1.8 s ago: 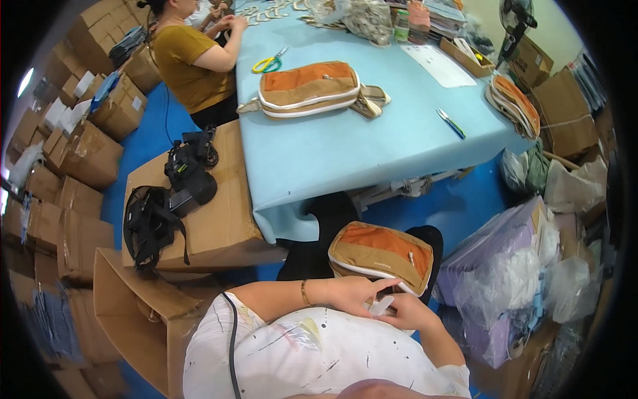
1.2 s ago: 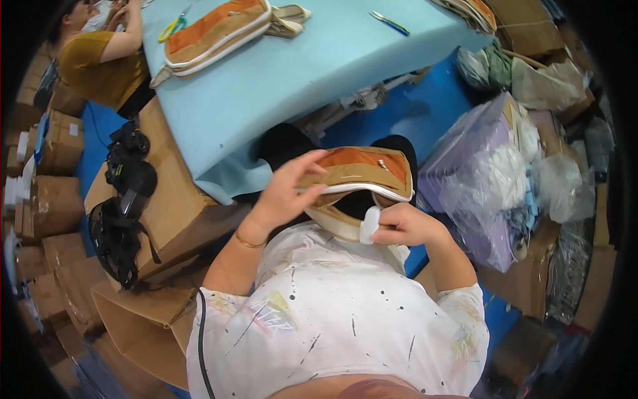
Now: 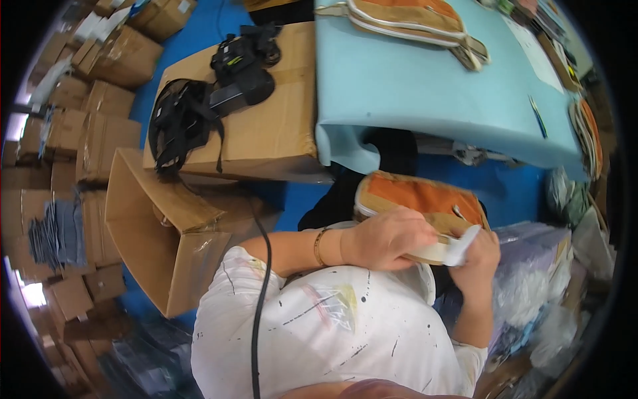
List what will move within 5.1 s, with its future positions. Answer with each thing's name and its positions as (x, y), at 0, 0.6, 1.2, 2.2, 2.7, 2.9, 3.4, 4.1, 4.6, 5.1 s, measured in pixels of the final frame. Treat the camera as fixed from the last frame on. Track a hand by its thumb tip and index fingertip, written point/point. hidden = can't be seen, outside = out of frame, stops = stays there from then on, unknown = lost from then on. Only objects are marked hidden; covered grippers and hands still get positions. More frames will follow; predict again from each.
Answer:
tan and orange shoulder bag: (423, 207) (463, 30) (171, 61) (164, 220) (164, 220) (164, 220) hidden hidden hidden hidden
tan and orange shoulder bag: (407, 18) (407, 18) (407, 18) (407, 18) (403, 10) (404, 12) (416, 75) (383, 28) (327, 24) (307, 42)
left hand: (412, 260)/(434, 240) (194, 195)/(141, 138) (93, 133)/(75, 124) (329, 214)/(331, 206) (367, 206)/(377, 201) (370, 196)/(383, 193) (400, 138)/(405, 109) (319, 41)/(311, 33) (308, 46)/(292, 42) (269, 63)/(282, 50)
right hand: (455, 246)/(459, 230) (548, 65)/(556, 51) (365, 53)/outside (452, 69)/(444, 45) (414, 51)/(412, 39) (419, 48)/(416, 42) (447, 148)/(454, 133) (471, 275)/(473, 272) (487, 283)/(491, 283) (478, 288)/(480, 287)

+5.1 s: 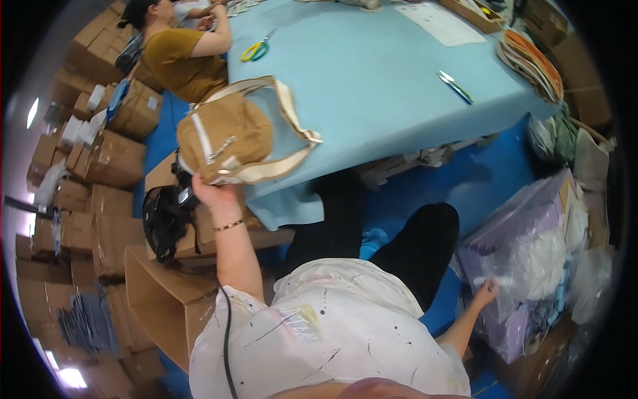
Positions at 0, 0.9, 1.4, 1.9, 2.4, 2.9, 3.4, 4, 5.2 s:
tan and orange shoulder bag: (225, 138) (267, 161) (284, 191) (286, 155) (297, 148) (229, 185) (326, 266) (364, 335) (365, 319)
white strip with rounded ends: (493, 282) (369, 164) (406, 167) (444, 171) (453, 165) (468, 156) (495, 139) (401, 126) (517, 223)
left hand: (201, 168)/(209, 152) (235, 218)/(227, 171) (230, 250)/(241, 198) (272, 220)/(282, 197) (255, 199)/(257, 180) (290, 216)/(296, 200) (349, 190)/(351, 157) (338, 297)/(399, 202) (417, 251)/(430, 242)
right hand: (488, 280)/(492, 278) (350, 182)/(365, 153) (337, 196)/(332, 191) (418, 187)/(415, 182) (343, 247)/(332, 243) (480, 168)/(470, 168) (489, 198)/(501, 158) (427, 173)/(445, 147) (521, 233)/(500, 208)

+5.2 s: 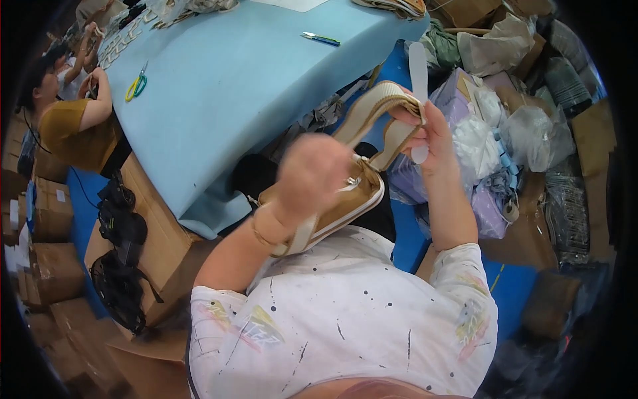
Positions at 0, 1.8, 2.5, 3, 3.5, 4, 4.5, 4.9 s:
tan and orange shoulder bag: (334, 204) (360, 195) (313, 198) (320, 195) (322, 194) (321, 190) stops
white strip with rounded ends: (419, 95) (510, 109) (458, 128) (346, 259) (363, 195) (348, 231) (365, 242) (364, 249)
left hand: (347, 169)/(353, 151) (288, 240)/(300, 222) (299, 231)/(309, 231) (331, 214)/(340, 216) (342, 236)/(349, 214) (321, 206)/(314, 191) (324, 221)/(321, 207) (333, 225)/(328, 211)
right hand: (427, 100)/(396, 93) (504, 122)/(488, 100) (435, 152)/(432, 119) (340, 262)/(330, 237) (366, 208)/(358, 188) (340, 235)/(337, 207) (346, 229)/(351, 205) (351, 229)/(349, 210)

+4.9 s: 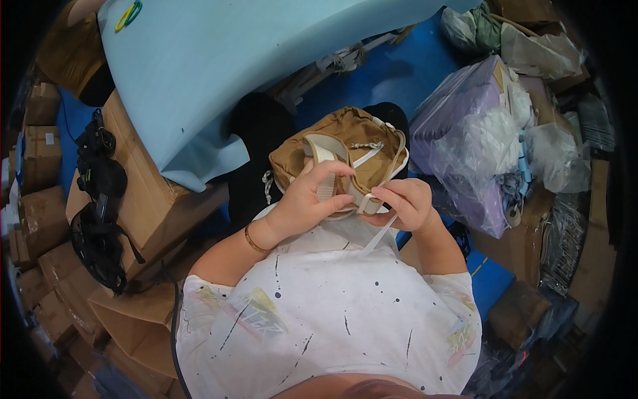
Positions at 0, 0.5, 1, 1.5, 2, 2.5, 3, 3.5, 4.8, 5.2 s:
tan and orange shoulder bag: (339, 153) (339, 152) (339, 152) (340, 148) (340, 149) (341, 149) (343, 148) (341, 145) (338, 166) (343, 163)
white strip with rounded ends: (380, 235) (379, 234) (367, 243) (361, 214) (373, 162) (410, 170) (403, 175) (344, 213) (541, 152) (358, 255)
left hand: (349, 200)/(346, 182) (345, 204)/(348, 193) (343, 207)/(351, 198) (348, 215)/(361, 171) (358, 223)/(369, 185) (353, 210)/(358, 178) (353, 203)/(354, 165) (359, 206)/(360, 163) (313, 231)/(329, 223) (355, 203)/(367, 197)
right hand: (367, 206)/(374, 189) (371, 208)/(375, 189) (369, 221)/(360, 195) (346, 216)/(351, 183) (366, 177)/(369, 169) (384, 181)/(389, 183) (386, 192)/(391, 171) (358, 211)/(352, 188) (534, 160)/(517, 130) (354, 237)/(359, 209)

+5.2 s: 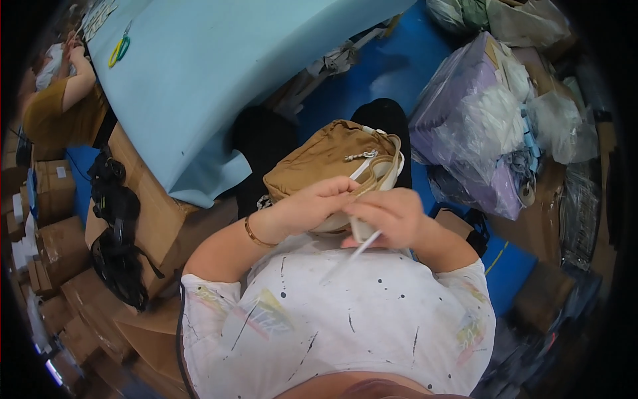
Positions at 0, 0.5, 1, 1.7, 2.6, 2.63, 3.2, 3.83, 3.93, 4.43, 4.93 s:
tan and orange shoulder bag: (334, 165) (328, 165) (320, 172) (329, 170) (337, 170) (338, 170) (341, 160) (342, 143) stops
white strip with rounded ends: (357, 252) (386, 205) (378, 198) (389, 220) (391, 231) (392, 231) (429, 176) (365, 198) (362, 193) (347, 171) (357, 191)
left hand: (352, 202)/(365, 195) (357, 206)/(365, 187) (318, 233)/(338, 215) (314, 242)/(314, 223) (332, 234)/(334, 227) (338, 234)/(337, 227) (329, 190)/(338, 192) (341, 180)/(349, 170) (349, 192)/(357, 179) (349, 198)/(336, 179) (349, 195)/(346, 186)
right hand: (353, 235)/(353, 208) (372, 218)/(361, 170) (389, 201)/(376, 188) (393, 227)/(392, 212) (390, 227)/(386, 210) (391, 227)/(387, 210) (423, 191)/(405, 176) (369, 209)/(366, 207) (364, 205)/(359, 204) (360, 196)/(353, 192) (373, 209)/(371, 201)

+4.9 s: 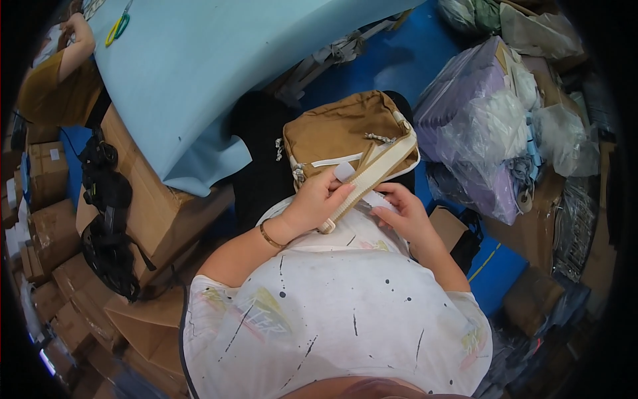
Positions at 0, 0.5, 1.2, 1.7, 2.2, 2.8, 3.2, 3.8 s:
white strip with rounded ends: (361, 187) (354, 186) (356, 189) (348, 180) (358, 193) (348, 179) (363, 198) (356, 188)
left hand: (353, 191)/(350, 181) (355, 197)/(359, 190) (357, 199)/(355, 188) (351, 187)/(352, 178) (352, 189)/(338, 163) (356, 184)/(347, 169) (358, 191)/(356, 184) (350, 196)/(355, 184)
right hand: (376, 207)/(374, 198) (357, 208)/(353, 193) (355, 208)/(361, 194) (367, 218)/(371, 198) (371, 198)/(362, 193) (370, 195)/(358, 188) (366, 218)/(365, 201) (353, 204)/(355, 182)

